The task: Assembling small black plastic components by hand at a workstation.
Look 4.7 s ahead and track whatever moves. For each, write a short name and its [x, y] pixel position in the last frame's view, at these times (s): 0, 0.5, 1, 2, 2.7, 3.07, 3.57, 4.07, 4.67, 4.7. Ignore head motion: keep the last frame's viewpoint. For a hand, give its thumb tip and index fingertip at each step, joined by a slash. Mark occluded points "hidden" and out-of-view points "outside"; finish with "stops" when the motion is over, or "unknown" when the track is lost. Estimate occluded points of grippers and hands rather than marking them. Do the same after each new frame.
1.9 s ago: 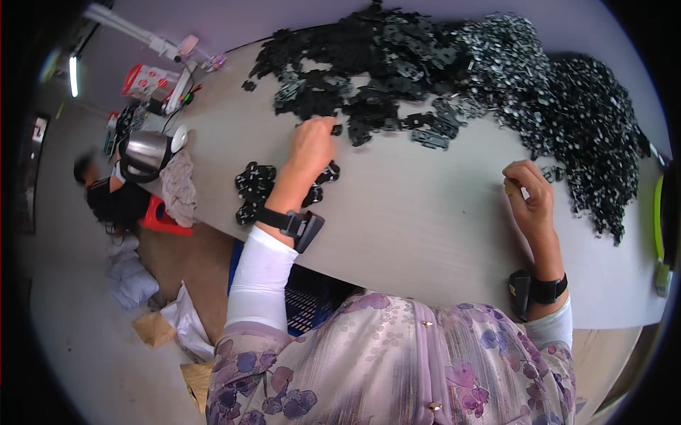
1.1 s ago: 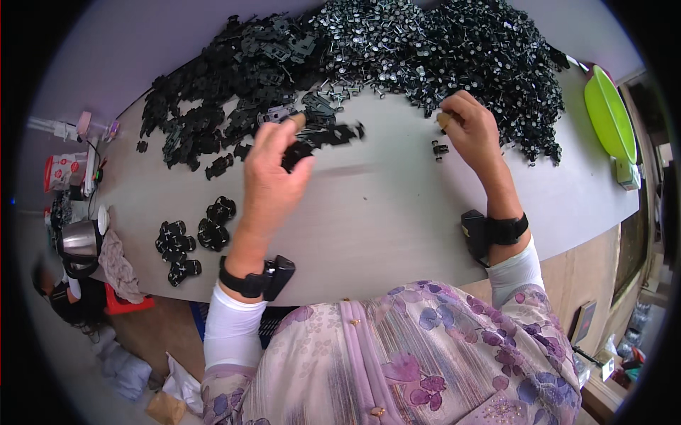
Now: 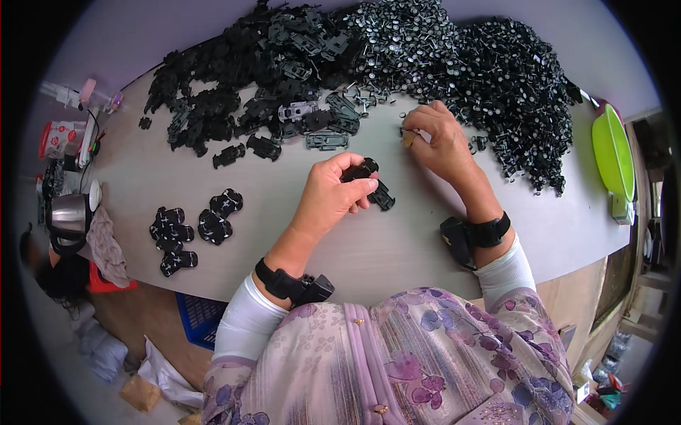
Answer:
black toy car chassis: [360, 171] [363, 175] [375, 172] [378, 200] [373, 192] [377, 192] [373, 203] [321, 225] [235, 221] [235, 221]
metal axle with black wheels: hidden [414, 163] [414, 163] [414, 163] [416, 188] [395, 191] hidden hidden hidden hidden
metal axle with black wheels: hidden hidden hidden [419, 134] [419, 134] [419, 134] [419, 134] [419, 134] [405, 156] [404, 157]
left hand: [371, 184]/[373, 175] [378, 182]/[378, 180] [377, 178]/[384, 173] [374, 195]/[377, 196] [369, 178]/[375, 180] [357, 162]/[383, 180] [367, 187]/[372, 200] [327, 224]/[307, 225] [361, 198]/[368, 180] [379, 196]/[388, 181]
right hand: [417, 138]/[410, 131] [435, 127]/[430, 119] [414, 124]/[417, 113] [418, 184]/[420, 170] [430, 180]/[429, 175] [411, 199]/[406, 192] [386, 210]/[390, 208] [380, 226]/[372, 213] [424, 150]/[422, 143] [423, 153]/[421, 145]

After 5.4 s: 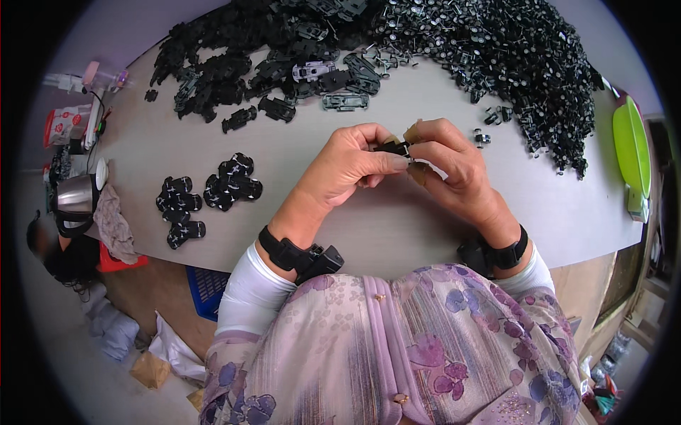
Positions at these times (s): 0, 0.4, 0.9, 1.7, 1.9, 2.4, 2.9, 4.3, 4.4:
black toy car chassis: [392, 151] [396, 158] [406, 169] [401, 164] [401, 165] [400, 169] [244, 180] hidden hidden
metal axle with black wheels: [408, 152] [408, 157] [418, 169] hidden hidden hidden hidden hidden hidden
metal axle with black wheels: [482, 138] [482, 138] [482, 138] [416, 163] hidden hidden hidden hidden hidden
left hand: [403, 157]/[399, 153] [395, 150]/[395, 154] [401, 156]/[398, 166] [390, 136]/[413, 154] [392, 143]/[402, 162] [392, 148]/[397, 165] [253, 187]/[241, 188] [388, 152]/[382, 134] [388, 150]/[381, 130]
right hand: [414, 168]/[415, 157] [415, 169]/[421, 166] [428, 177]/[432, 164] [424, 174]/[421, 166] [415, 178]/[414, 170] [412, 175]/[406, 165] [412, 129]/[398, 112] [429, 100]/[421, 95] [431, 108]/[421, 99]

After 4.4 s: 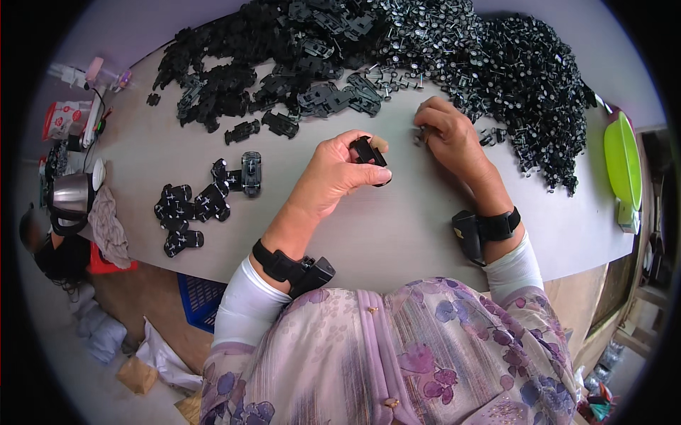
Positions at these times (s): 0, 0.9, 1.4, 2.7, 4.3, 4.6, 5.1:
black toy car chassis: [370, 159] [375, 156] [378, 160] [386, 172] [284, 188] [248, 167] hidden
metal axle with black wheels: [419, 135] [416, 146] [406, 160] [403, 173] hidden hidden hidden
left hand: [386, 170]/[380, 150] [380, 153]/[381, 156] [380, 154]/[380, 159] [388, 160]/[395, 162] [292, 186]/[279, 190] [245, 161]/[223, 130] [208, 162]/[200, 134]
right hand: [427, 128]/[419, 120] [423, 160]/[420, 145] [410, 168]/[409, 151] [474, 157]/[470, 148] [414, 185]/[406, 171] [412, 179]/[405, 172] [415, 173]/[409, 168]

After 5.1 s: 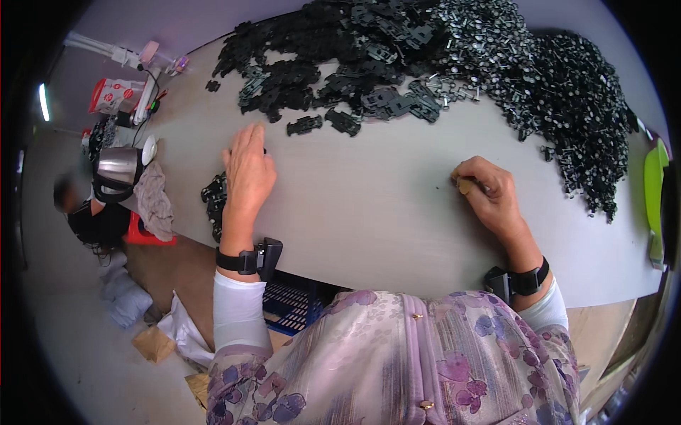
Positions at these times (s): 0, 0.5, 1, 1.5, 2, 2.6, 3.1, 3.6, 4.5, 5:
glossy black toy car chassis: hidden [380, 138] [437, 169] [435, 170] [443, 177] [448, 194] [447, 189] [452, 183] [448, 181] [383, 192]
gray-black toy car chassis: hidden [401, 130] [418, 134] stops
metal axle with black wheels: hidden hidden [481, 144] [481, 152] [477, 169] [460, 193] [457, 192] hidden hidden hidden
left hand: [265, 151]/[259, 124] [371, 152]/[367, 120] [427, 177]/[436, 156] [438, 180]/[438, 167] [445, 181]/[444, 177] [449, 180]/[446, 185] [448, 177]/[448, 180] [443, 165]/[455, 170] [443, 168]/[449, 181] [385, 190]/[368, 188]
right hand: [465, 183]/[461, 177] [482, 109]/[479, 93] [491, 149]/[487, 143] [488, 162]/[485, 149] [482, 180]/[479, 164] [456, 207]/[460, 207] [519, 138]/[522, 131] [512, 132]/[515, 126] [463, 192]/[456, 185] [461, 166]/[459, 149]

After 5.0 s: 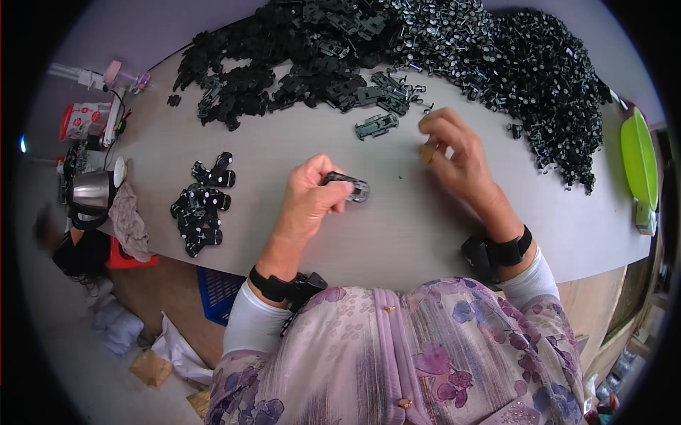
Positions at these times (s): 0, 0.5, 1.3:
glossy black toy car chassis: [347, 187] [252, 187] [252, 187]
gray-black toy car chassis: [377, 126] [377, 126] [410, 163]
metal axle with black wheels: [429, 110] [426, 129] [419, 161]
left hand: [350, 185]/[333, 185] [341, 146]/[331, 132] [410, 172]/[411, 160]
right hand: [427, 153]/[422, 135] [435, 141]/[430, 135] [428, 177]/[423, 158]

